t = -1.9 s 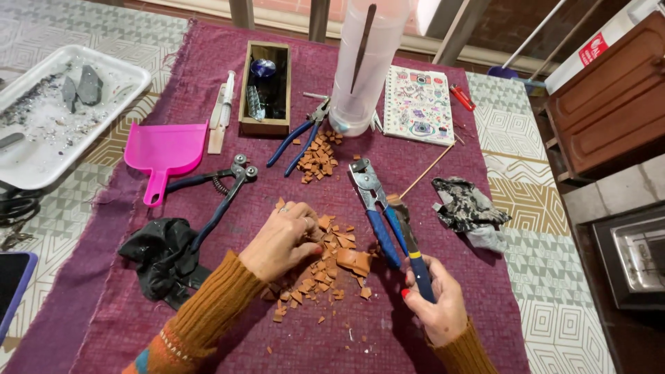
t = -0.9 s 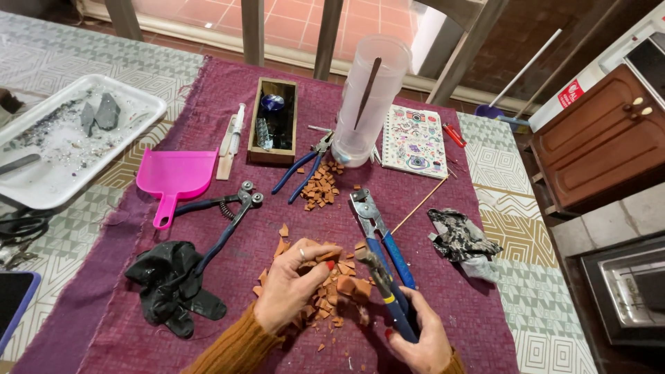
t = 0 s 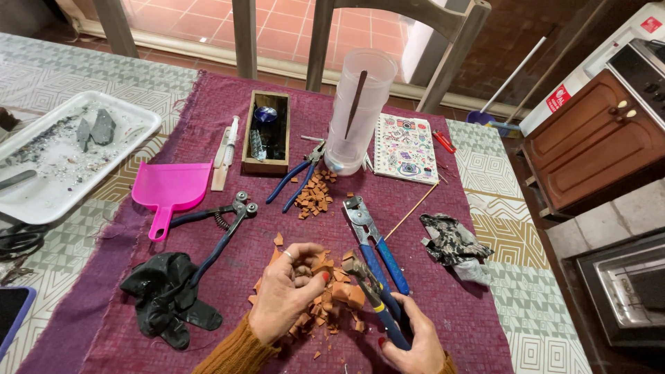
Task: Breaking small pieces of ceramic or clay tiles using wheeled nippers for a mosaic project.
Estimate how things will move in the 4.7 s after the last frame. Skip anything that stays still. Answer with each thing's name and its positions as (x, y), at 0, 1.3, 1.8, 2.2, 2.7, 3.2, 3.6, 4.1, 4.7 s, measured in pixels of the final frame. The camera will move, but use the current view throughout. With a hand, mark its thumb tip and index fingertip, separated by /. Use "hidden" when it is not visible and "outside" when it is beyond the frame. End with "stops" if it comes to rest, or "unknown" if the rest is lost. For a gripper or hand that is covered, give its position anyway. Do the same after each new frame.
navy and yellow handled tile nippers: (382, 303) (375, 311) (374, 313) (374, 314) (373, 309) (376, 305) (378, 305) (379, 309) (379, 310)
small terracotta shard: (315, 262) (336, 272) (334, 270) (333, 270) (336, 274) (317, 264) (328, 270) (337, 272) (336, 272)
left hand: (324, 276)/(327, 249) (325, 281)/(331, 265) (323, 280)/(328, 262) (322, 277)/(328, 263) (326, 282)/(332, 267) (317, 270)/(322, 257) (328, 280)/(331, 260) stops
right hand: (386, 341)/(386, 294) (385, 351)/(380, 295) (386, 349)/(380, 306) (386, 348)/(381, 307) (383, 335)/(383, 310) (386, 339)/(391, 296) (382, 340)/(390, 293) (387, 347)/(386, 297) (386, 345)/(385, 319)

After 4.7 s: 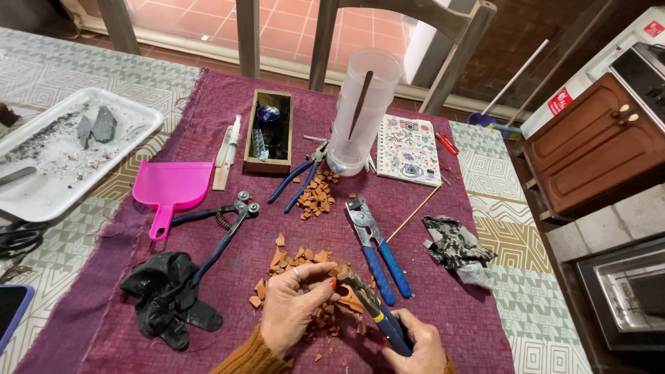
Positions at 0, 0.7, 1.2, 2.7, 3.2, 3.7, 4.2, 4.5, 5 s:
navy and yellow handled tile nippers: (380, 313) (417, 289) (411, 290) (392, 303) (383, 309) (380, 313) (379, 315) (377, 315) (383, 311)
large curved terracotta piece: (350, 299) (350, 299) (343, 274) (329, 264) (333, 270) stops
left hand: (331, 280)/(335, 266) (322, 218)/(329, 212) (339, 276)/(348, 263) (328, 271)/(332, 252) (333, 278)/(336, 264) stops
right hand: (387, 348)/(386, 321) (405, 326)/(410, 296) (401, 330)/(406, 294) (394, 337)/(401, 300) (384, 345)/(387, 300) (385, 352)/(386, 299) (387, 353)/(387, 305) (385, 350)/(381, 312) (389, 346)/(388, 319)

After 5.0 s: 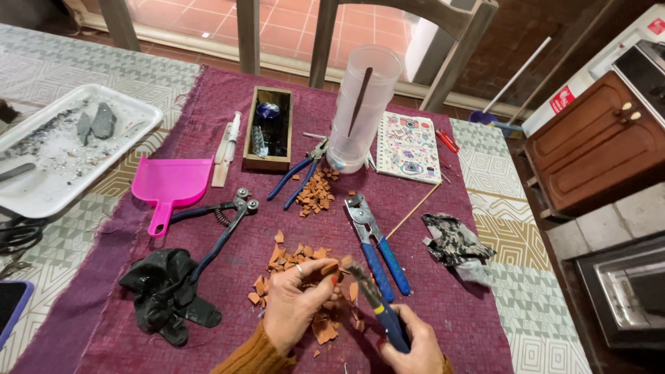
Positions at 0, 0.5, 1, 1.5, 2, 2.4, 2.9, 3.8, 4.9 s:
large curved terracotta piece: (329, 269) (335, 288) (320, 267) (328, 268) (330, 268) (327, 268) (321, 266) (326, 273) (330, 272)
left hand: (332, 279)/(336, 264) (335, 294)/(338, 285) (324, 272)/(325, 262) (322, 271)/(325, 263) (324, 273)/(328, 264) (321, 270)/(325, 260) (319, 270)/(326, 259) (323, 275)/(326, 264) (329, 280)/(331, 264)
right hand: (386, 342)/(386, 315) (392, 337)/(394, 299) (390, 342)/(388, 297) (383, 352)/(380, 302) (385, 344)/(380, 308) (386, 350)/(379, 315) (388, 350)/(387, 297) (388, 352)/(384, 308) (387, 345)/(386, 304)

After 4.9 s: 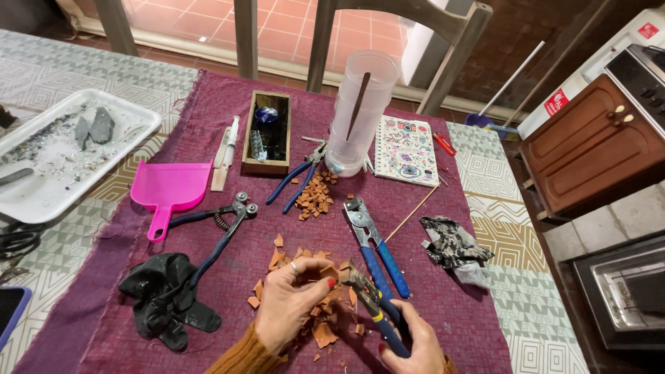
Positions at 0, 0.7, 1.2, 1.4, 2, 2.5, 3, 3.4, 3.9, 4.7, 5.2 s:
navy and yellow handled tile nippers: (381, 311) (378, 311) (378, 313) (378, 313) (386, 304) (379, 309) (378, 308) (379, 308) (378, 312) (376, 310) (385, 294)
large curved terracotta piece: (330, 273) (333, 273) (334, 277) (333, 277) (326, 268) (330, 273) (330, 272) (332, 273) (335, 274) (333, 272) (314, 205)
left hand: (330, 281)/(332, 266) (334, 284)/(338, 270) (331, 286)/(335, 271) (333, 287)/(337, 272) (323, 272)/(333, 265) (324, 275)/(329, 271) (322, 271)/(332, 266) (329, 280)/(330, 263) (333, 282)/(332, 271) (329, 279)/(329, 269) (312, 212)/(313, 202)
right hand: (387, 347)/(386, 306) (389, 347)/(385, 305) (390, 350)/(383, 313) (388, 347)/(384, 318) (393, 340)/(392, 303) (389, 345)/(385, 304) (388, 344)/(386, 305) (388, 346)/(386, 305) (390, 349)/(386, 304) (386, 345)/(384, 316) (389, 331)/(391, 299)

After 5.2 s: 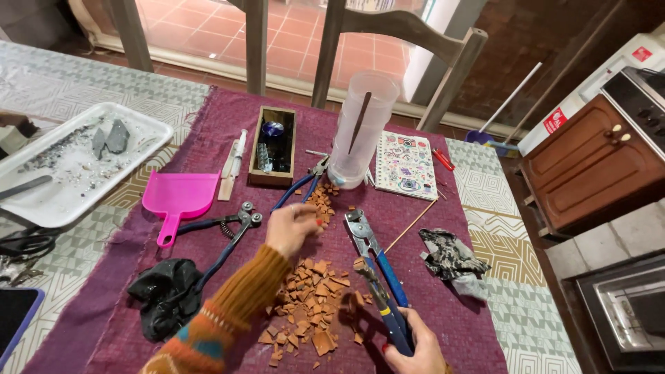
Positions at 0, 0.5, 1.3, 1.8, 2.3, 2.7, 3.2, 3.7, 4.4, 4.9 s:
navy and yellow handled tile nippers: (387, 308) (386, 312) (379, 321) (379, 321) (398, 308) (431, 298) (405, 307) (382, 320) (399, 318) (403, 316)
large curved terracotta piece: (318, 218) (331, 265) (344, 276) (343, 277) (322, 204) hidden hidden hidden hidden hidden
flat angular terracotta piece: (323, 342) (323, 342) (323, 342) (323, 342) (323, 342) (323, 342) (323, 342) (323, 342) (312, 296) (305, 265)
small terracotta shard: hidden hidden hidden hidden hidden hidden (358, 282) (336, 276) hidden hidden
left hand: (316, 225)/(317, 216) (329, 272)/(331, 257) (338, 285)/(340, 272) (336, 285)/(339, 272) (318, 207)/(322, 197) (352, 265)/(352, 259) (356, 287)/(358, 282) (331, 284)/(335, 267) (327, 354)/(332, 340) (304, 267)/(309, 257)
right hand: (391, 345)/(392, 312) (388, 349)/(388, 311) (386, 357)/(383, 319) (387, 354)/(385, 327) (392, 344)/(397, 311) (413, 334)/(419, 307) (396, 344)/(404, 307) (383, 358)/(383, 311) (392, 356)/(401, 312) (395, 354)/(404, 312)

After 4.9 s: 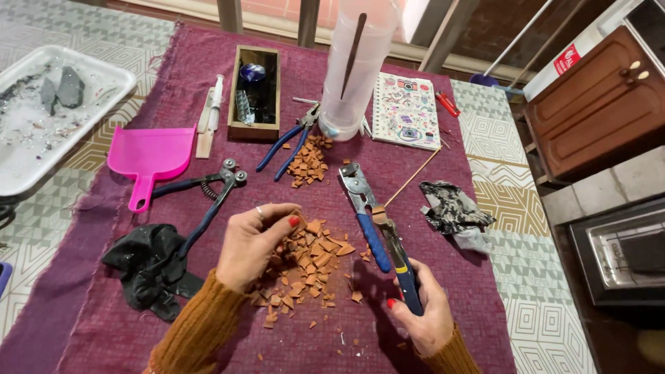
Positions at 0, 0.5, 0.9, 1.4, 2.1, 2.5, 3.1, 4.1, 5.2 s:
navy and yellow handled tile nippers: (401, 267) (395, 268) (385, 271) (375, 276) (374, 275) (373, 277) (381, 270) (394, 269) (403, 274)
flat angular terracotta piece: (296, 219) (309, 225) (324, 232) (330, 237) (330, 236) (330, 235) (323, 232) hidden hidden
large pile of terracotta fragments: (306, 264) (306, 264) (306, 264) (306, 264) (306, 264) (306, 264) (306, 264) (299, 249) (305, 247)
left hand: (295, 222)/(299, 211) (301, 226)/(307, 215) (324, 245)/(329, 219) (329, 249)/(336, 226) (328, 249)/(335, 226) (328, 250)/(334, 224) (317, 236)/(328, 225) (339, 358)/(318, 283) outside/(327, 295)
right hand: (392, 304)/(401, 263) (388, 305)/(396, 264) (385, 309)/(389, 267) (381, 316)/(383, 273) (385, 311)/(383, 274) (384, 309)/(381, 281) (386, 307)/(391, 267) (386, 301)/(398, 262) (387, 299)/(398, 261)

